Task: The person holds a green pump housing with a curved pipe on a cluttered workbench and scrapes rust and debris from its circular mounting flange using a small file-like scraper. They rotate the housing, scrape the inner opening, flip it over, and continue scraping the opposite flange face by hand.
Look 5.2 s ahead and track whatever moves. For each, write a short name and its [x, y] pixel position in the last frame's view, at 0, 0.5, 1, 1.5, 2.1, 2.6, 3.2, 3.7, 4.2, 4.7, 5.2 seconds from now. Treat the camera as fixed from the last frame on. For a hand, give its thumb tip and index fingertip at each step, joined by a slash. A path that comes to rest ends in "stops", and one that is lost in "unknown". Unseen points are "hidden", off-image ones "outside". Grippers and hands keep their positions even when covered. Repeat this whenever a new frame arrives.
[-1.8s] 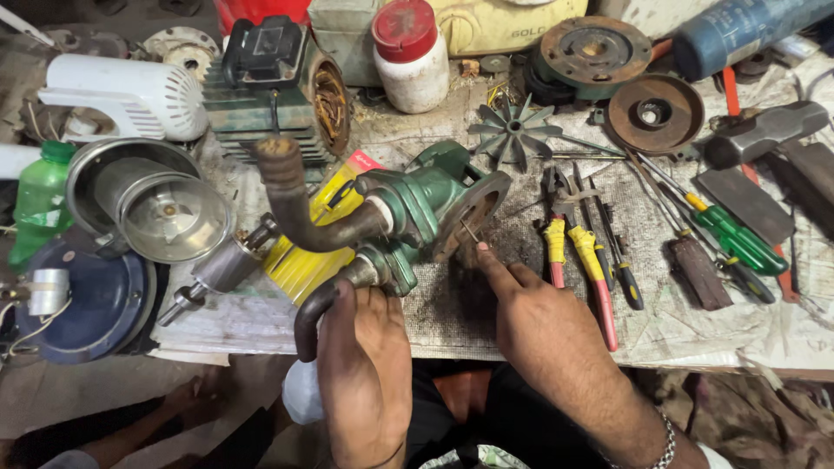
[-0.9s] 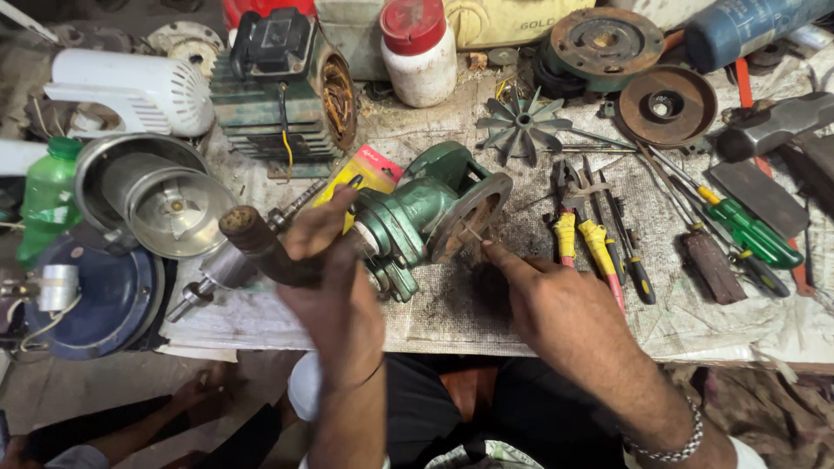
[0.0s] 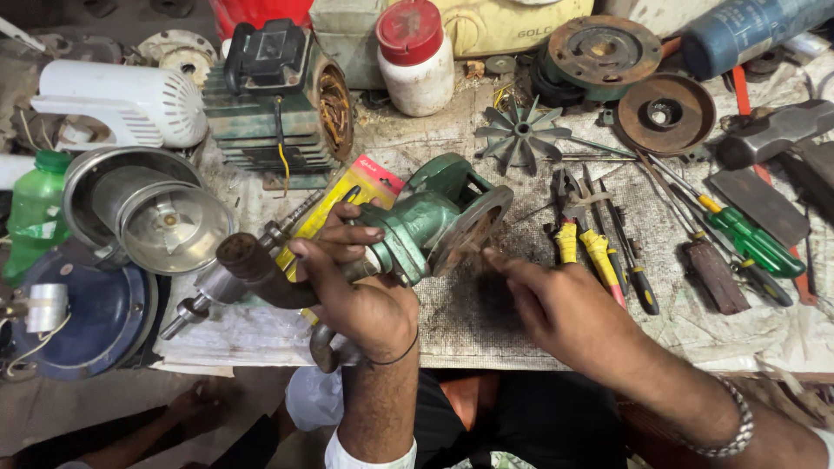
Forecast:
small file-like scraper with dark handle: [482, 253] [477, 253] [477, 252] [477, 254] [478, 253] [481, 246] [486, 256] [483, 258] [486, 258] [481, 256] [606, 239]
left hand: [291, 252]/[350, 260] [293, 249]/[349, 258] [301, 245]/[348, 253] [309, 244]/[354, 254] [309, 238]/[356, 248] [313, 241]/[358, 249] [310, 244]/[352, 254] [312, 246]/[351, 253] [306, 246]/[349, 246] [313, 241]/[358, 251] [336, 230]/[346, 201]
right hand: [511, 298]/[488, 252] [512, 300]/[481, 260] [514, 300]/[479, 256] [510, 290]/[483, 251] [506, 287]/[479, 244] [513, 289]/[486, 250] [502, 286]/[480, 259] [496, 282]/[473, 251] [499, 282]/[478, 248] [513, 304]/[487, 254] [621, 292]/[613, 244]

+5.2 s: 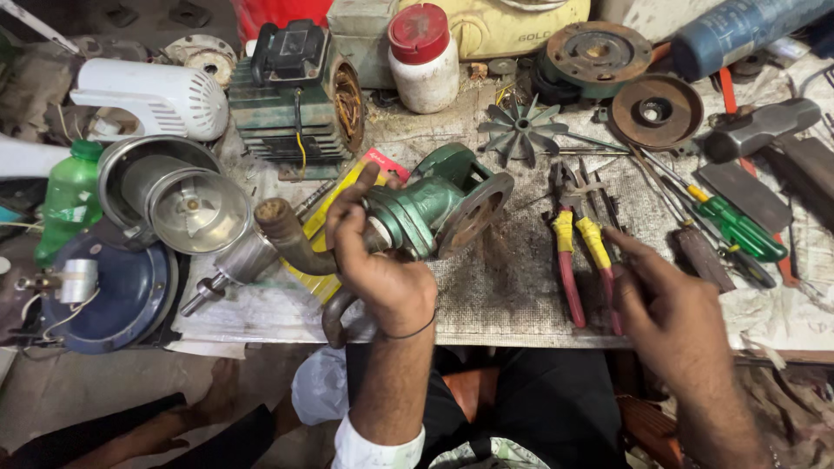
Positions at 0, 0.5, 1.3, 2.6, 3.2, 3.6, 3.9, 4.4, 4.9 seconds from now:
green pump housing with curved pipes: [427, 208] [465, 219] [458, 214] [470, 228] [467, 241] [438, 208] [458, 199] [445, 193] [445, 194]
small file-like scraper with dark handle: [602, 229] [649, 236] hidden [626, 244] [626, 244] [626, 244] hidden hidden hidden
pliers with red and yellow handles: [576, 236] [576, 236] [592, 213] [665, 121] [583, 185] [652, 205] [645, 201] [622, 207] [633, 211]
left hand: [347, 213]/[357, 186] [403, 273]/[416, 244] [370, 237]/[383, 201] [395, 266]/[396, 211] [387, 257]/[374, 169] [342, 199]/[346, 162] [371, 174]/[377, 158] [308, 162]/[358, 160] [302, 155]/[347, 155]
right hand: [615, 279]/[608, 234] [648, 271]/[652, 224] [603, 249]/[613, 236] [649, 199]/[634, 150] [639, 222]/[612, 190] [645, 259]/[672, 224] [641, 246]/[658, 212] [596, 254]/[611, 217] [541, 231]/[554, 180]

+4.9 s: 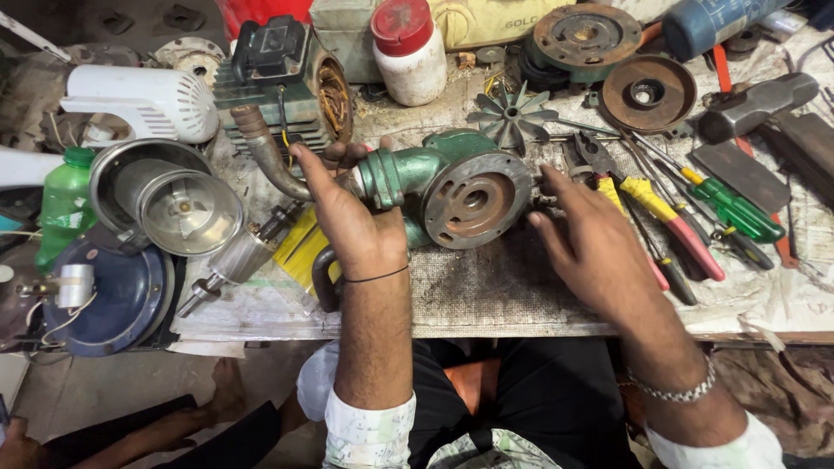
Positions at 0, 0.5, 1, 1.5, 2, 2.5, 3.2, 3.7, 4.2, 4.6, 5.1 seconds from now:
green pump housing with curved pipes: [437, 186] [442, 193] [473, 223] [475, 225] [474, 225] [472, 227] [474, 221] [475, 221] [474, 218] [471, 213] [474, 207]
left hand: [290, 153]/[336, 151] [425, 206]/[243, 162] [437, 183]/[356, 127] [433, 184]/[372, 149] [427, 185]/[374, 154] [424, 186]/[372, 153] [428, 180]/[373, 152] [430, 180]/[372, 152] [427, 175]/[374, 155] [427, 169]/[368, 147] [473, 239]/[423, 165]
right hand: [534, 220]/[546, 168] [515, 211]/[522, 159] [548, 242]/[556, 193] [553, 240]/[554, 198] [554, 242]/[556, 198] [559, 249]/[563, 200] [504, 285]/[520, 214] [510, 276]/[538, 208] [534, 275]/[570, 206] [523, 284]/[562, 198] [524, 271]/[563, 181]

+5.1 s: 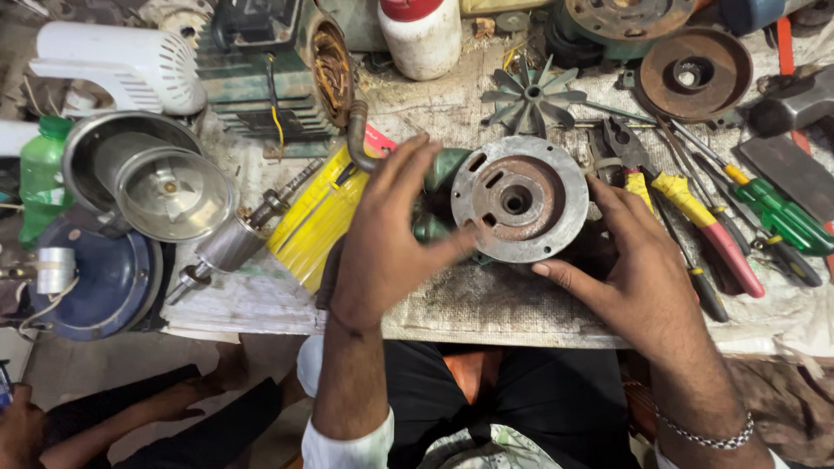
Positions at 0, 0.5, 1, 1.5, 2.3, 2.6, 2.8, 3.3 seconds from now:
green pump housing with curved pipes: [485, 199] [484, 209] [488, 219] [487, 219] [483, 223] [483, 225] [484, 224] [476, 239]
left hand: [482, 237]/[430, 151] [467, 271]/[415, 207] [468, 278]/[419, 207] [473, 280]/[417, 207] [456, 272]/[408, 215] [432, 246]/[409, 211] [431, 242]/[407, 205] [426, 242]/[375, 195]
right hand: [535, 272]/[586, 175] [525, 280]/[590, 177] [520, 304]/[602, 179] [522, 307]/[592, 180] [519, 318]/[592, 202] [516, 317]/[589, 203] [517, 317]/[591, 206] [554, 281]/[592, 210]

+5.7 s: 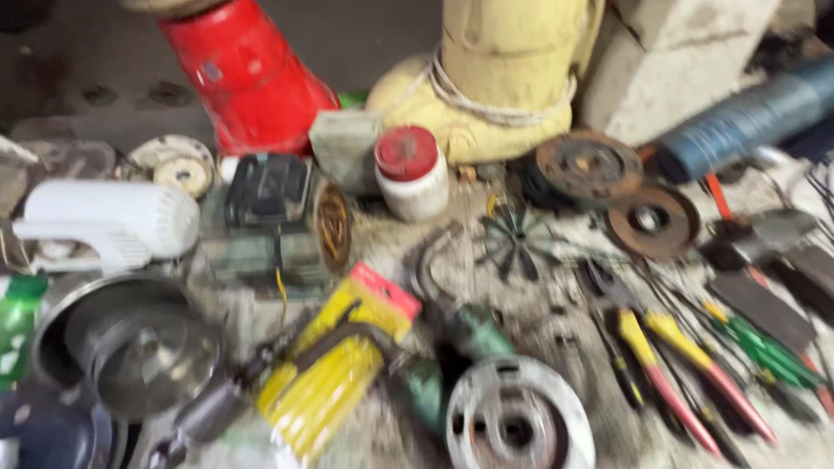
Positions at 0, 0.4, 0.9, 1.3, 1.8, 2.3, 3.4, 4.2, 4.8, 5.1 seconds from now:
small file-like scraper with dark handle: hidden hidden hidden hidden [654, 314] [634, 299] [635, 303] [642, 305] [601, 350] [574, 372]
left hand: [306, 456]/[275, 444] [467, 442]/[436, 395] [516, 352]/[490, 299] [515, 362]/[492, 301] [510, 378]/[491, 307] [514, 379]/[492, 309] [517, 382]/[490, 312] [525, 399]/[495, 317] [528, 381]/[489, 305] [522, 370]/[520, 325]
right hand: outside/[634, 442] [623, 364]/[633, 341] [593, 320]/[614, 306] [611, 344]/[602, 325] [673, 352]/[666, 322] [655, 325]/[648, 310] [648, 332]/[642, 308] [664, 337]/[653, 316] [636, 373]/[619, 349] [626, 404]/[594, 375]

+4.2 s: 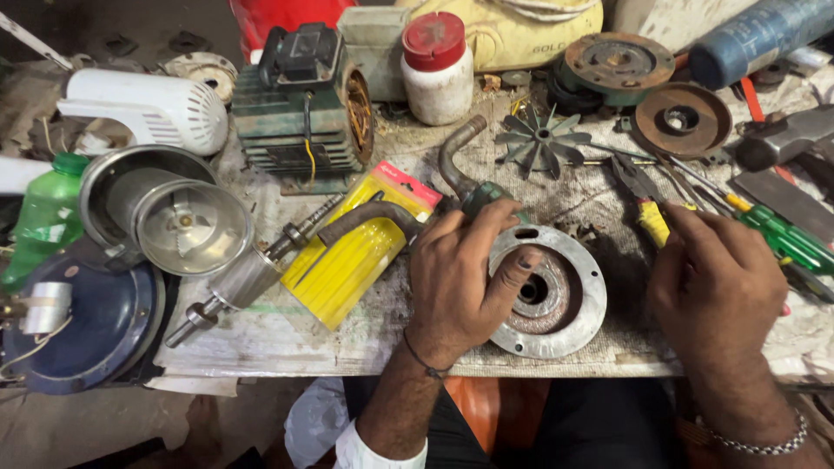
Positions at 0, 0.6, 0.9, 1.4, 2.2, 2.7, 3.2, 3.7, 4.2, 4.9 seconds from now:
small file-like scraper with dark handle: [662, 206] [618, 238] [589, 259] [580, 258] [574, 270] [582, 287] [584, 293] [582, 305] [573, 300] [570, 321]
left hand: [542, 254]/[514, 201] [544, 251]/[510, 180] [538, 249]/[539, 204] [526, 255]/[537, 236] [596, 354]/[535, 257] [656, 420]/[575, 279] [662, 417]/[578, 282] [661, 430]/[572, 288] [654, 434]/[567, 289] [651, 465]/[562, 303]
right hand: [681, 237]/[673, 213] [651, 261]/[636, 231] [638, 288]/[609, 258] [632, 301]/[605, 275] [634, 322]/[596, 275] [657, 377]/[596, 290] [622, 414]/[592, 293] [621, 411]/[589, 301] [626, 407]/[582, 302] [611, 421]/[578, 318]

